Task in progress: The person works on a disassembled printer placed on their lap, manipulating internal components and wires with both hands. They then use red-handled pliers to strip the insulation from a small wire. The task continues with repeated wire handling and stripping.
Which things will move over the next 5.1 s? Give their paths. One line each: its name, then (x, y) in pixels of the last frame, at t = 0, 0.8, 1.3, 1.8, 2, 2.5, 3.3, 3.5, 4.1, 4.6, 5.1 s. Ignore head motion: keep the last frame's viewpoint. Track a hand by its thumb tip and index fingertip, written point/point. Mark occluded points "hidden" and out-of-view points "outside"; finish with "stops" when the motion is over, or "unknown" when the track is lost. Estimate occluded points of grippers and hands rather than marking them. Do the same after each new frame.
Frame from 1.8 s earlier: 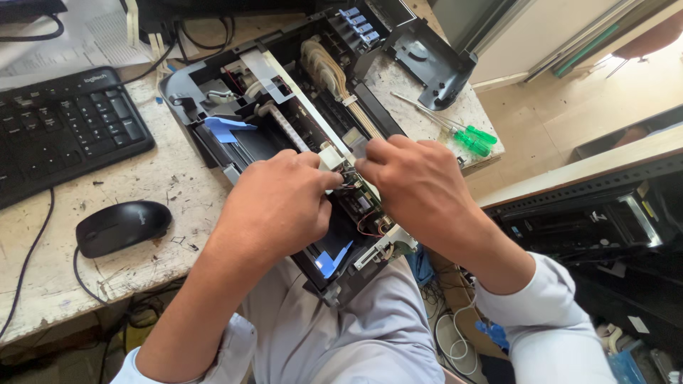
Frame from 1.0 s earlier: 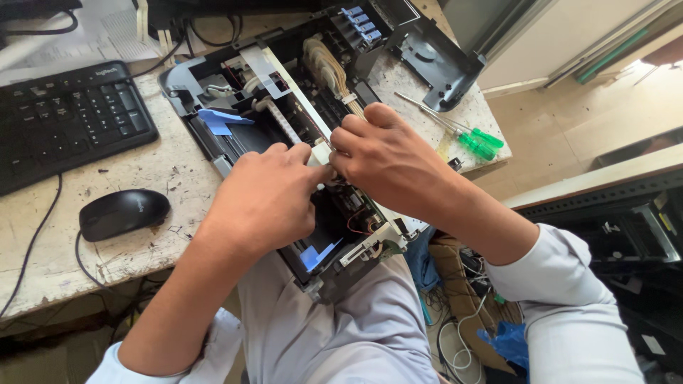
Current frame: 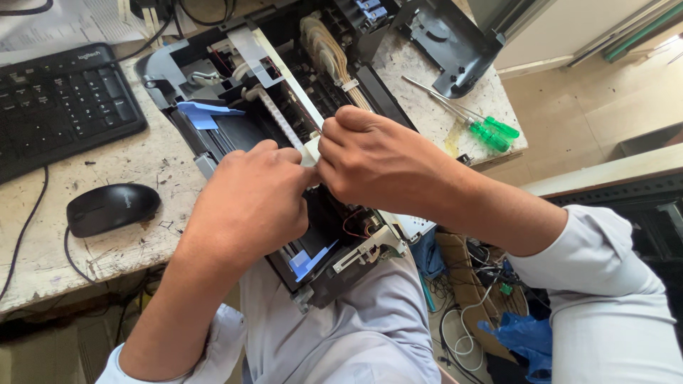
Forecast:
disassembled black printer: (299, 133) (305, 137) (306, 139) (294, 142) (290, 145) (293, 137) (326, 151) (324, 146) (332, 137) (332, 130) (344, 130)
metal tweezers: hidden hidden hidden hidden hidden (362, 204) (301, 199) (296, 167) (339, 179) (338, 183) hidden
left hand: (294, 195)/(303, 190) (292, 200)/(302, 189) (293, 197)/(298, 191) (257, 188)/(273, 179) (261, 196)/(252, 199) (263, 201)/(257, 205) (292, 208)/(288, 194) (298, 199)/(281, 174) (330, 200)/(316, 212) (323, 218)/(327, 212) (334, 214)/(335, 207)
right hand: (345, 164)/(353, 161) (334, 164)/(341, 163) (331, 170)/(338, 163) (349, 175)/(352, 169) (360, 175)/(356, 164) (369, 218)/(381, 193) (313, 260)/(318, 212) (342, 217)/(342, 181) (387, 177)/(385, 160) (385, 176)/(381, 161) (391, 179)/(390, 164)

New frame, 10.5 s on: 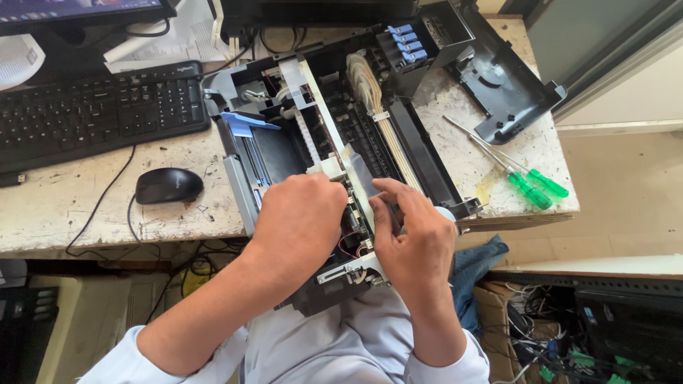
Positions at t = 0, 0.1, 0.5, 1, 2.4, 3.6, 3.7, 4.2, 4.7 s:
disassembled black printer: (346, 153) (345, 151) (344, 149) (343, 149) (330, 155) (329, 155) (331, 153) (335, 153) (337, 153)
metal tweezers: hidden hidden hidden hidden (321, 229) (371, 209) (377, 206) (378, 186) (394, 180)
left hand: (328, 215)/(329, 211) (326, 216)/(326, 211) (326, 216)/(326, 213) (323, 219)/(324, 214) (326, 254)/(311, 214) (337, 195)/(350, 184) (331, 191)/(347, 179) (342, 189)/(349, 152) (338, 187)/(347, 153)
right hand: (374, 200)/(378, 183) (373, 200)/(379, 183) (374, 198)/(380, 179) (373, 197)/(378, 179) (345, 219)/(338, 186) (349, 214)/(351, 189) (350, 209)/(351, 189) (346, 189)/(367, 187) (361, 194)/(370, 184)

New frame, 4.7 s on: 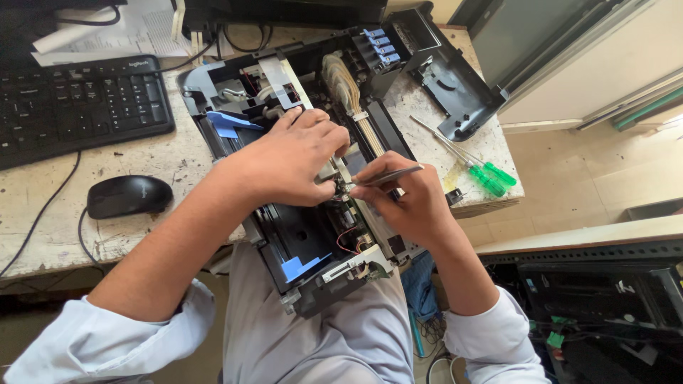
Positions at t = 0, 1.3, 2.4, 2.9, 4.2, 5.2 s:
metal tweezers: (386, 177) (379, 188) (359, 197) (356, 190) (360, 196) (351, 167)
left hand: (328, 187)/(335, 154) (291, 172)/(292, 165) (278, 165)/(276, 160) (275, 164)/(273, 158) stops
right hand: (354, 192)/(363, 181) (354, 190)/(370, 187) (336, 189)/(358, 188) (334, 186)/(356, 184) (346, 197)/(345, 190) (337, 180)/(348, 165)

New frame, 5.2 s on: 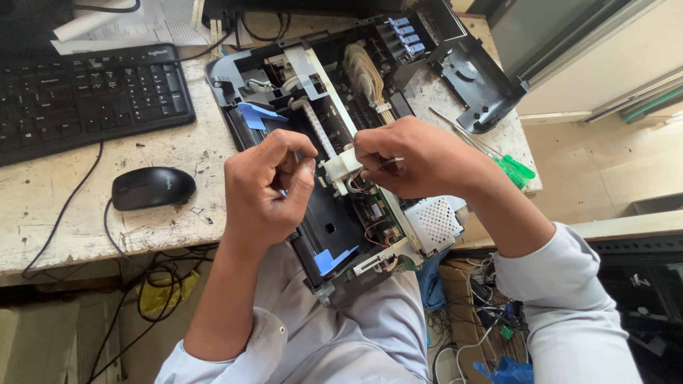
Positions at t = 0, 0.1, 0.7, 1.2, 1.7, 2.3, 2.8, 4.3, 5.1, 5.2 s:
metal tweezers: (384, 163) (386, 163) (377, 154) (386, 143) (389, 143) (389, 145) (396, 148) (411, 377) (401, 349) (394, 345)
wooden drawer: hidden hidden hidden hidden hidden hidden hidden (520, 348) (499, 317) (482, 291)
small bottle with blue label: hidden hidden hidden hidden hidden hidden hidden hidden (471, 273) (458, 253)
left hand: (308, 159)/(309, 157) (308, 159)/(309, 156) (307, 157)/(308, 154) (306, 155)/(307, 154) (307, 155)/(308, 153) (308, 156)/(309, 154) (307, 158)/(308, 156) outside (395, 346)/(388, 345) (396, 345)/(382, 345)
right hand: (369, 176)/(383, 161) (367, 177)/(384, 162) (362, 170)/(377, 142) (370, 161)/(387, 138) (371, 162)/(388, 136) (368, 159)/(388, 134) (375, 166)/(399, 139) (397, 261)/(415, 236) (450, 241)/(453, 235) (433, 249)/(433, 245)

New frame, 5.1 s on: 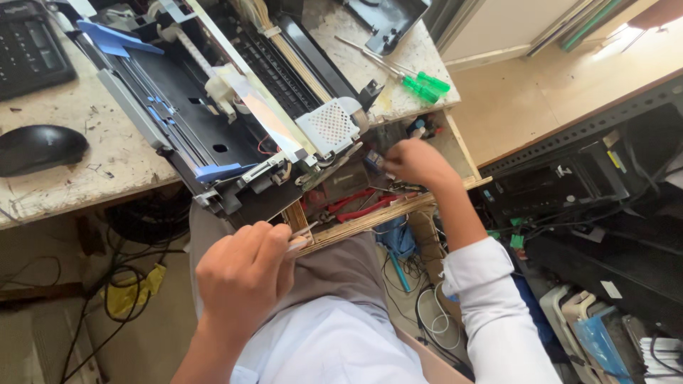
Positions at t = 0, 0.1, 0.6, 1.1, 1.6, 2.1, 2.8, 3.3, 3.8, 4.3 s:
metal tweezers: (299, 234) (291, 232) (283, 233) (297, 238) (324, 214) (337, 228) (297, 233) (314, 220) (321, 219) (329, 226)
red-handled pliers: (350, 206) (350, 206) (350, 206) (406, 194) (368, 217) (361, 230) (343, 266) (367, 237) (347, 241) (354, 233)
small bottle with blue label: (376, 163) (375, 159) (377, 180) stops
left hand: (292, 232)/(284, 232) (293, 232)/(279, 234) (284, 238)/(277, 232) (292, 251)/(295, 238) (355, 223)/(340, 208) (352, 248)/(340, 219) (336, 240)/(323, 234) (311, 234)/(310, 224) (309, 239)/(307, 236) (314, 248)/(313, 229)
right hand: (386, 167)/(389, 162) (378, 184)/(379, 181) (368, 206)/(371, 197) (454, 172)/(451, 158) (386, 213)/(367, 213) (371, 262)/(340, 246) (348, 287)/(321, 269) (357, 245)/(338, 227) (344, 250)/(323, 236) (341, 243)/(334, 222)

